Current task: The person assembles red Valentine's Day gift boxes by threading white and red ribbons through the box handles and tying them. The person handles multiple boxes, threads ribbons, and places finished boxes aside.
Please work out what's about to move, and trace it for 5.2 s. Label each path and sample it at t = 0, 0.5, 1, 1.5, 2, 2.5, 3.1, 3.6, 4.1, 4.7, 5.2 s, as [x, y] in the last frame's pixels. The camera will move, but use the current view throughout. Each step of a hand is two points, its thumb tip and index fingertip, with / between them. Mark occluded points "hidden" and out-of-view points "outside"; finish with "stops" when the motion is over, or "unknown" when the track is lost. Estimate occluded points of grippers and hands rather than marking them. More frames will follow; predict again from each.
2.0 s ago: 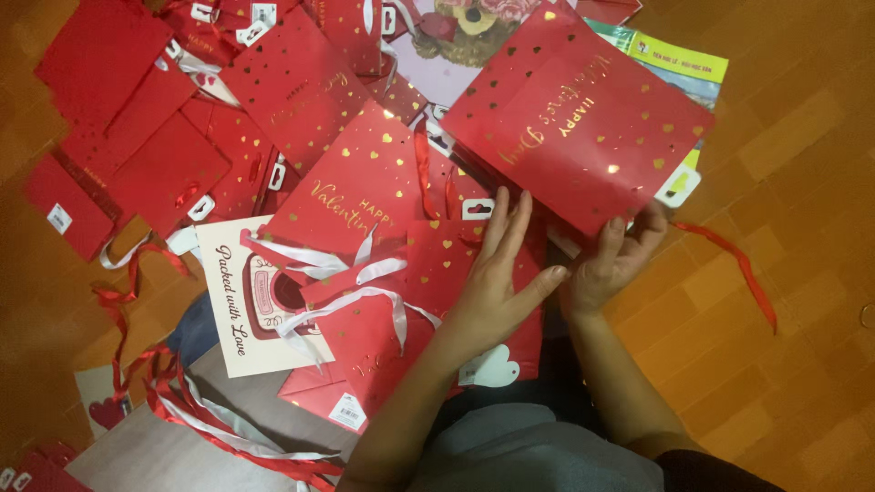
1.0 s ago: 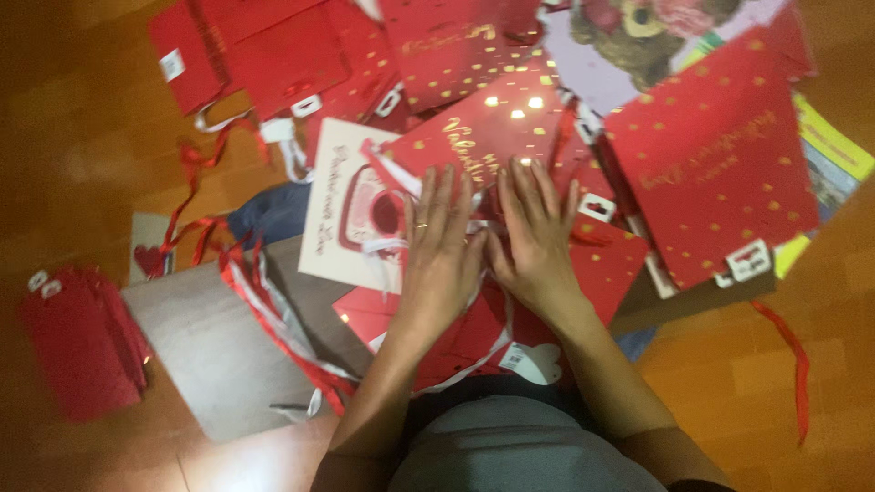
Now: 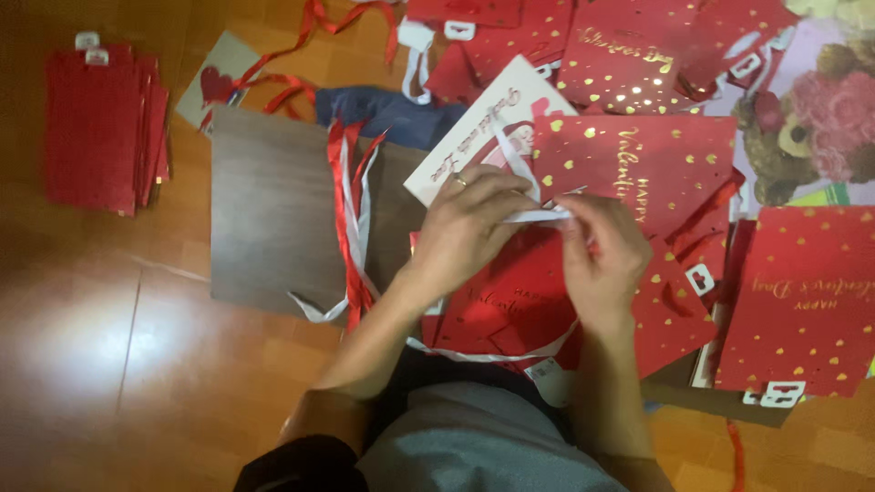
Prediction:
red Valentine's gift bag with gold hearts and barcode: [509, 284] [509, 284] [509, 284] [509, 284] [509, 284] [509, 284] [511, 279] [508, 271] [538, 252] [554, 313] [688, 297]
red gift bag with gold Happy Valentine's Day lettering: [636, 178] [636, 178] [636, 178] [636, 178] [636, 178] [636, 178] [636, 178] [636, 178] [636, 178] [636, 178] [592, 167]
white satin ribbon: [540, 215] [390, 223] [325, 276] stops
white satin ribbon: [485, 358] [485, 358] [485, 358] [387, 340] [457, 261] [359, 209] [368, 212] stops
white satin ribbon: [517, 161] [517, 161] [517, 161] [517, 161] [517, 161] [517, 161] [517, 161] [526, 180] [538, 132] [606, 180] [604, 163]
white satin ribbon: [557, 225] [557, 225] [557, 225] [557, 225] [557, 225] [557, 225] [546, 222] [551, 207] [644, 175] [739, 284] [830, 242]
left hand: [521, 225]/[531, 204] [310, 214]/[312, 202] [378, 224]/[374, 191] [541, 337]/[536, 297] [474, 208]/[472, 202] [379, 140]/[352, 97] [497, 222]/[486, 195] [508, 185]/[511, 165] [568, 225]/[565, 216] [523, 187]/[538, 150] [537, 252]/[552, 216]
right hand: [563, 212]/[560, 196] [452, 231]/[436, 207] [409, 236]/[399, 194] [633, 214]/[629, 199] [489, 258]/[527, 186] [386, 328]/[366, 272] [559, 229]/[562, 203] [558, 206]/[564, 199] [678, 164]/[683, 169] [784, 242]/[765, 243] [780, 260]/[777, 254]

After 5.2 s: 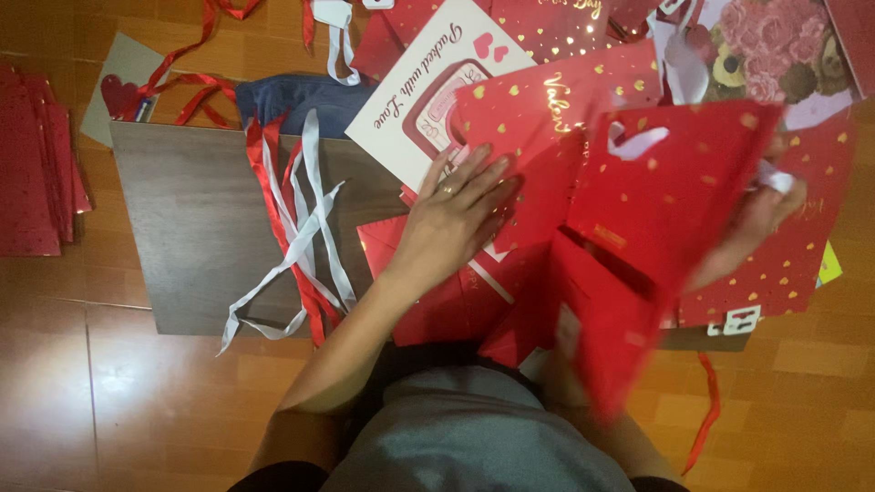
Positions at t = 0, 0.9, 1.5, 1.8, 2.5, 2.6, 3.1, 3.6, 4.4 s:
red Valentine's gift bag with gold hearts and barcode: [649, 246] [513, 195] [459, 181] [457, 181] [458, 186] [457, 184] [459, 182] stops
red gift bag with gold Happy Valentine's Day lettering: [547, 126] [627, 92] stops
white satin ribbon: [558, 121] [555, 93] [501, 103] [504, 98] [493, 130] [493, 128] [496, 129] [496, 131] [558, 153]
white satin ribbon: [772, 178] [623, 122] [554, 96] [561, 96] [562, 111] stops
left hand: [501, 219]/[512, 181] [547, 180]/[554, 140] [528, 124]/[505, 113] [529, 122]/[509, 120] [503, 145]/[487, 152] [505, 147]/[490, 153] [506, 153]/[488, 154] [501, 153]/[485, 156] [552, 196]/[545, 177]
right hand: [732, 199]/[729, 193] [617, 119]/[614, 107] [553, 137]/[553, 126] [555, 137]/[560, 123] [533, 163]/[531, 136] [532, 159]/[533, 135] [526, 159]/[536, 147] [534, 158]/[538, 144] [584, 132]/[575, 130]

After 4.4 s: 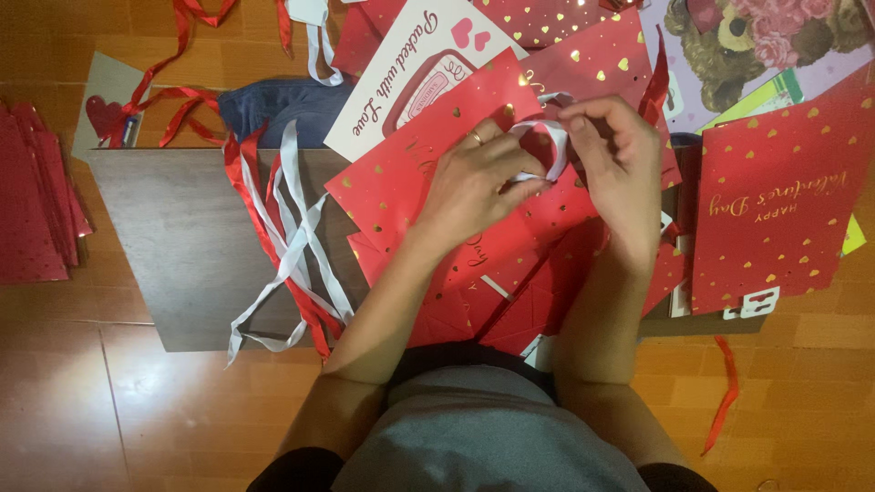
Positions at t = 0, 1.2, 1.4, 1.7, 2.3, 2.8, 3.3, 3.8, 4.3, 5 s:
red Valentine's gift bag with gold hearts and barcode: [451, 178] [454, 175] [455, 176] [455, 175] [453, 174] [449, 174] [447, 174] [451, 176] [505, 186] [501, 195]
white satin ribbon: [550, 144] [546, 174] [545, 175] [539, 176] [532, 170] [523, 172] [515, 175] [511, 173] [432, 113] [416, 125]
white satin ribbon: [554, 98] [574, 110] [575, 111] [578, 109] [574, 108] [571, 105] [568, 105] [574, 108] [603, 113] [626, 106]
left hand: [546, 188]/[536, 169] [546, 199]/[538, 177] [542, 189]/[533, 183] [541, 193]/[532, 179] [541, 189]/[529, 168] [535, 184]/[524, 168] [522, 185]/[512, 175] [509, 185]/[499, 175] [456, 133]/[444, 131] [432, 134]/[414, 132]
right hand: [576, 119]/[568, 117] [578, 197]/[571, 174] [574, 194]/[571, 174] [569, 188]/[568, 173] [567, 180]/[570, 167] [571, 177]/[575, 169] [559, 180]/[565, 175] [563, 180]/[557, 172] [594, 195]/[592, 179] [601, 172]/[593, 158]

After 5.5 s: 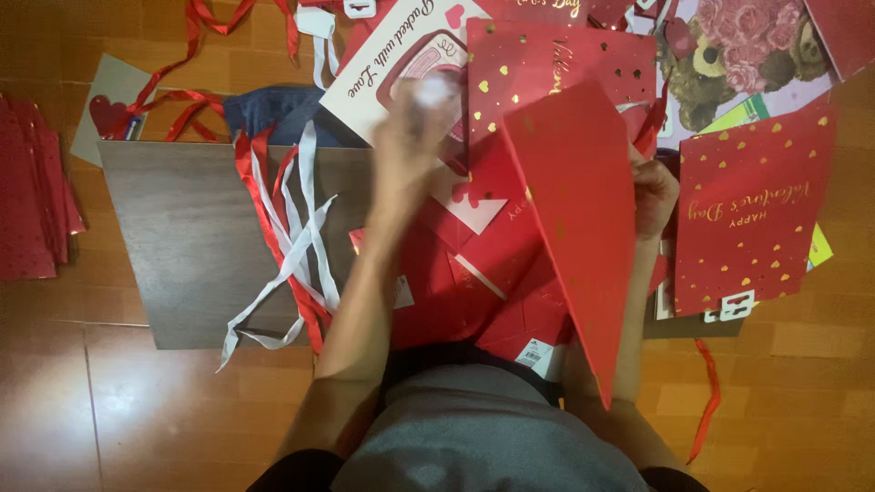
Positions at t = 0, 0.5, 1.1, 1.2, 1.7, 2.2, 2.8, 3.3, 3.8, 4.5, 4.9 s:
red Valentine's gift bag with gold hearts and barcode: [577, 212] [527, 205] [653, 104] [646, 119] [473, 127] [470, 119] [465, 120] [465, 117] stops
red gift bag with gold Happy Valentine's Day lettering: [558, 75] [568, 66] [616, 87] stops
white Packed with Love gift bag: [410, 79] [398, 83] [414, 181] stops
white satin ribbon: [432, 93] [421, 24] [391, 43] [355, 32] [421, 136] [453, 119] [452, 214] [466, 180] [454, 149] [449, 122] [448, 121]
white satin ribbon: hidden hidden hidden hidden [538, 166] [539, 147] [492, 93] [483, 121] [483, 110] [491, 129] [492, 131]
left hand: [437, 107]/[431, 87] [523, 57]/[493, 13] [382, 70]/[377, 35] [356, 90]/[356, 65] [519, 142]/[518, 133] [538, 158]/[535, 151] [461, 102]/[501, 73] [524, 197]/[523, 171] [527, 159]/[517, 153] [518, 162]/[526, 147] [516, 159]/[525, 150]
right hand: [639, 174]/[604, 141] [627, 175]/[597, 140] [649, 193]/[666, 174] [620, 199]/[637, 185] [573, 194]/[554, 187] [515, 188]/[547, 126] [509, 197]/[549, 120] [548, 180]/[575, 119] [541, 185]/[552, 162] [532, 175]/[545, 157] [542, 177]/[542, 167]

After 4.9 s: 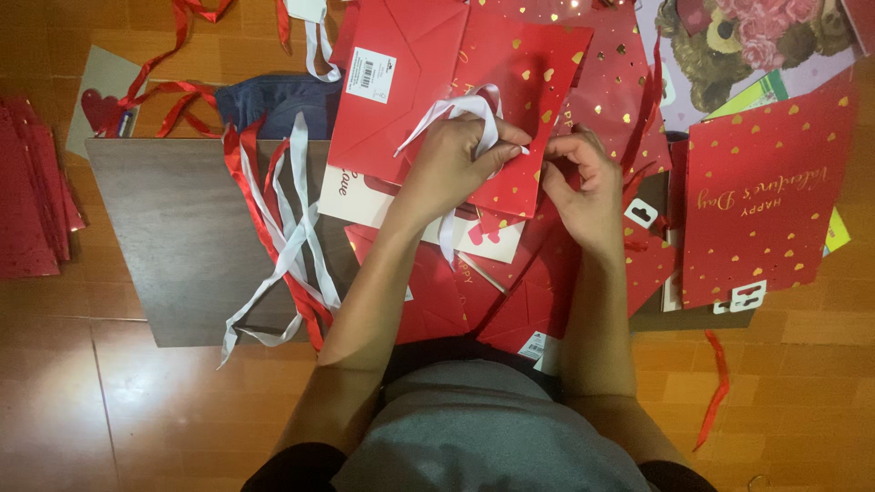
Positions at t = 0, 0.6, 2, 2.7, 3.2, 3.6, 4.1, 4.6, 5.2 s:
red Valentine's gift bag with gold hearts and barcode: [457, 101] [458, 101] [457, 101] [495, 99] [626, 111] [681, 142] [721, 177] [720, 198] [744, 178]
white satin ribbon: [440, 113] [440, 109] [448, 110] [383, 217] [414, 142] [519, 167] [683, 224] [691, 218] [643, 205]
white satin ribbon: [488, 120] [488, 121] [486, 124] [465, 232] [499, 204] [541, 238] hidden hidden [739, 227]
left hand: [514, 149]/[523, 139] [504, 146]/[508, 145] [515, 157]/[515, 145] [335, 150]/[341, 187] [475, 117]/[500, 120] [604, 175]/[615, 179] [781, 265]/[793, 263] [763, 247]/[817, 241] [671, 231]/[765, 146]
right hand: [543, 165]/[543, 155] [543, 157]/[544, 150] [545, 151]/[550, 152] [590, 148]/[586, 149] [678, 215]/[676, 203] [728, 256]/[734, 252] [751, 298]/[747, 293] [819, 326]/[819, 305] [723, 213]/[706, 193]

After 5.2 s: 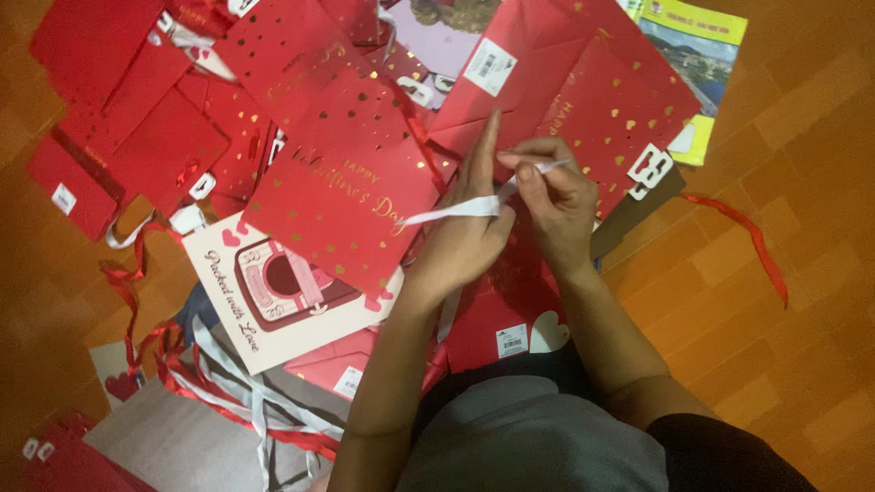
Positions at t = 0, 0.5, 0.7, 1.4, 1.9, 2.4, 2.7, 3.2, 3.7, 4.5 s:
red gift bag with gold Happy Valentine's Day lettering: [349, 178] [349, 178] [349, 178] [349, 178] [349, 178] [349, 178] [349, 178] [349, 178] [362, 154] [298, 228]
white satin ribbon: [462, 209] [429, 194] [475, 201] [312, 264] [326, 338] [206, 374] [235, 379] [218, 344] stops
white satin ribbon: [540, 168] [469, 282] [445, 323] [352, 338] [337, 364] [234, 388] [257, 403] [236, 359] stops
left hand: [502, 207]/[489, 114] [473, 233]/[475, 228] [468, 245]/[470, 228] [349, 282]/[319, 229] [306, 305]/[328, 273] [84, 335]/[109, 324] [169, 294]/[170, 293] [265, 245]/[218, 219] [303, 181]/[278, 157] [348, 183]/[328, 152]
right hand: [520, 169]/[504, 160] [446, 207]/[438, 189] [475, 168]/[466, 170] [329, 251]/[336, 250] [325, 301]/[320, 315] [289, 403]/[302, 397] [310, 453]/[318, 428] [300, 309]/[289, 299] [341, 258]/[326, 239] [377, 173]/[362, 125]

